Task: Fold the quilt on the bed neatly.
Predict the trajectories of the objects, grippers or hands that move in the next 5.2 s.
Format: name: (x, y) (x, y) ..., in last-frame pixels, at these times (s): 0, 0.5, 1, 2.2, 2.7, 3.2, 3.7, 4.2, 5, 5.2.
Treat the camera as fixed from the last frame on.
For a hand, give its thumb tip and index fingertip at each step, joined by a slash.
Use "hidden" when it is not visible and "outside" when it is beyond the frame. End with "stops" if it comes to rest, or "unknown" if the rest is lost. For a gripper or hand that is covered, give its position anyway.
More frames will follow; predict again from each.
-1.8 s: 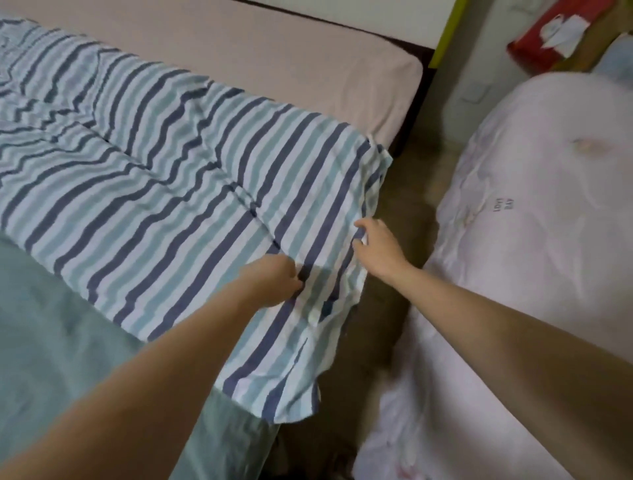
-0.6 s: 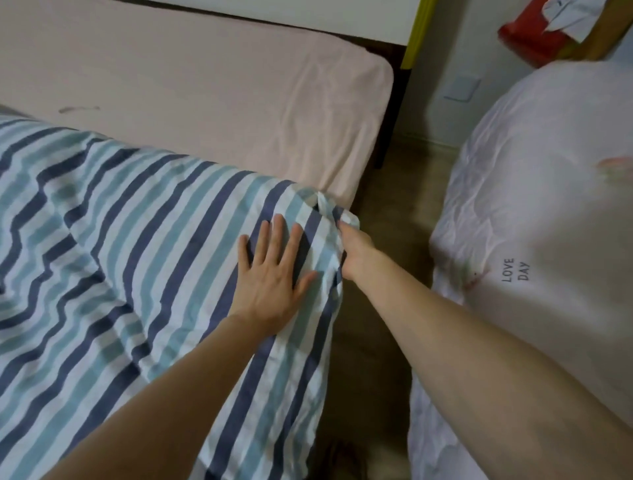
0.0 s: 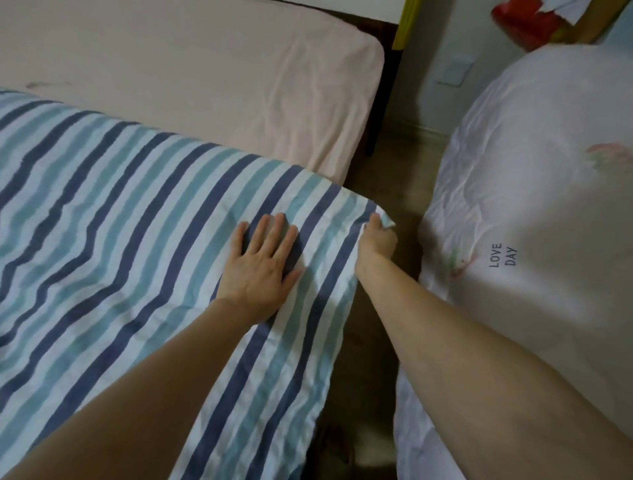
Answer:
teal and blue-striped quilt: (139, 267) outside outside outside outside outside outside outside (105, 301) (108, 289)
left hand: (303, 264)/(296, 219) outside outside outside outside outside outside outside (286, 298)/(267, 249) (285, 300)/(270, 248)
right hand: (365, 218)/(360, 224) (8, 253)/(17, 244) outside outside outside outside outside outside (301, 219)/(345, 204) (299, 226)/(316, 222)

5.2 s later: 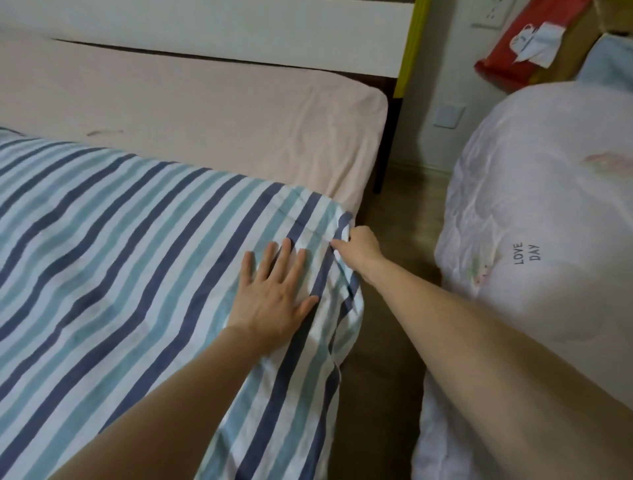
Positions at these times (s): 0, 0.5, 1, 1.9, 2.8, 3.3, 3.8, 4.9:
teal and blue-striped quilt: (148, 287) (115, 328) outside hidden outside hidden hidden hidden
left hand: (320, 290)/(304, 241) (280, 323)/(254, 275) outside unknown
right hand: (326, 230)/(340, 230) (293, 288)/(302, 258) outside unknown

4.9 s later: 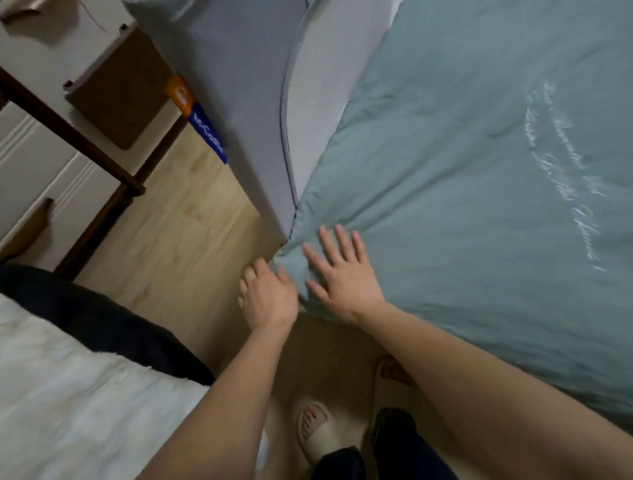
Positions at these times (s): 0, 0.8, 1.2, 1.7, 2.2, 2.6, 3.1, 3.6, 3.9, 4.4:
teal and blue-striped quilt: (485, 178) (595, 126) (595, 126) (595, 126) (595, 126) (595, 126) (595, 126) (595, 126) (595, 126) outside
left hand: (275, 268)/(257, 259) outside unknown
right hand: (308, 277)/(306, 244) outside unknown

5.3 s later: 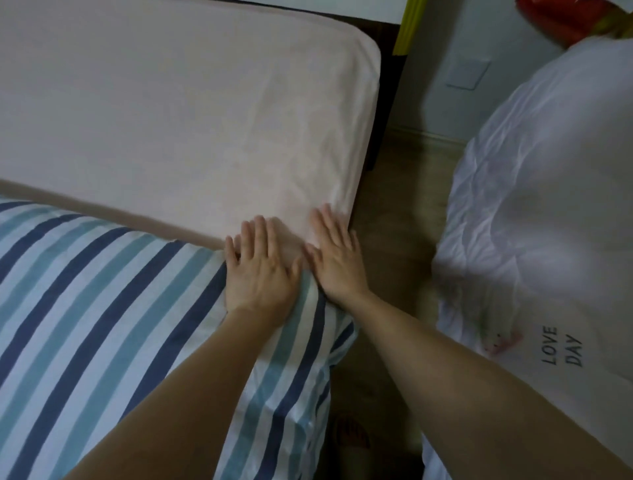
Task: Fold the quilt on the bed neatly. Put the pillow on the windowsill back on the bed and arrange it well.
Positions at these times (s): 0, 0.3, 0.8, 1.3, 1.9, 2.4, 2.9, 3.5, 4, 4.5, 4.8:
left hand: (300, 253)/(270, 215) (321, 232)/(297, 189) (316, 274)/(309, 260) unknown
right hand: (308, 240)/(315, 210) (316, 168)/(331, 137) (368, 236)/(378, 254) unknown

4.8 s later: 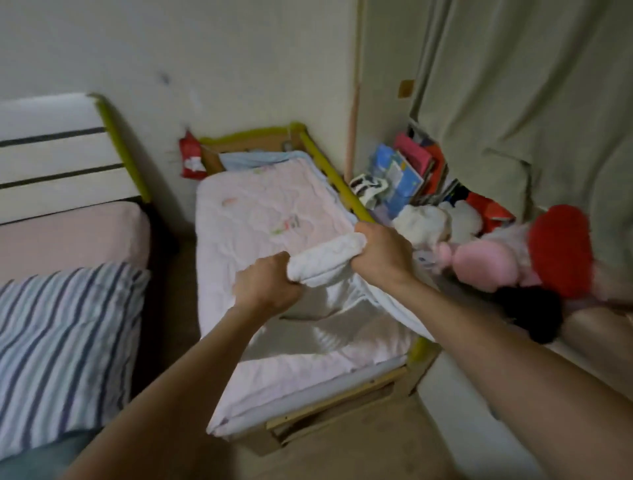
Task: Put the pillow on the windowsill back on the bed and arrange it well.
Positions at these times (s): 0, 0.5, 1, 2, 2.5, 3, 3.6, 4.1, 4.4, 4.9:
white textured pillow: (326, 302) (75, 323) outside outside outside outside outside outside outside outside
left hand: (300, 282)/(291, 269) (78, 377)/(34, 350) outside outside outside outside outside outside outside outside
right hand: (357, 247)/(365, 246) (73, 259)/(79, 261) outside outside outside outside outside outside outside outside

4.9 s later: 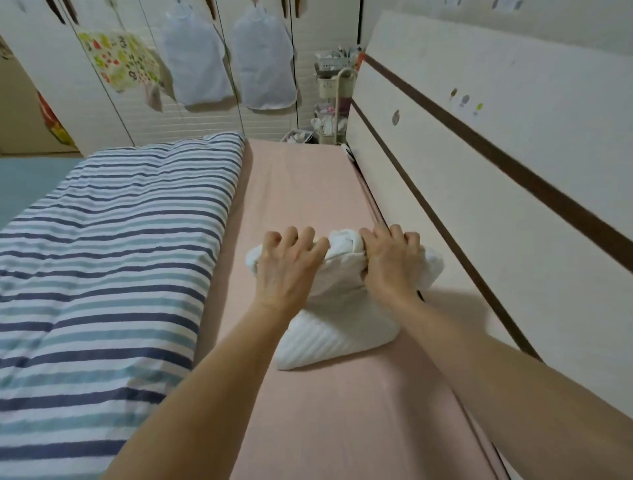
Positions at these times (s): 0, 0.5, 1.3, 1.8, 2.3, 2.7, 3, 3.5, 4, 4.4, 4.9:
white textured pillow: (338, 297) (317, 303) (308, 290) (311, 294) (306, 296) (306, 296) (306, 296) hidden hidden hidden hidden
left hand: (289, 270)/(309, 257) (281, 292)/(295, 280) (320, 351)/(312, 303) (304, 349)/(305, 312) (300, 385)/(293, 366) outside unknown
right hand: (371, 262)/(365, 250) (330, 280)/(318, 272) (343, 337)/(350, 295) (353, 342)/(347, 310) (348, 372)/(352, 347) outside unknown

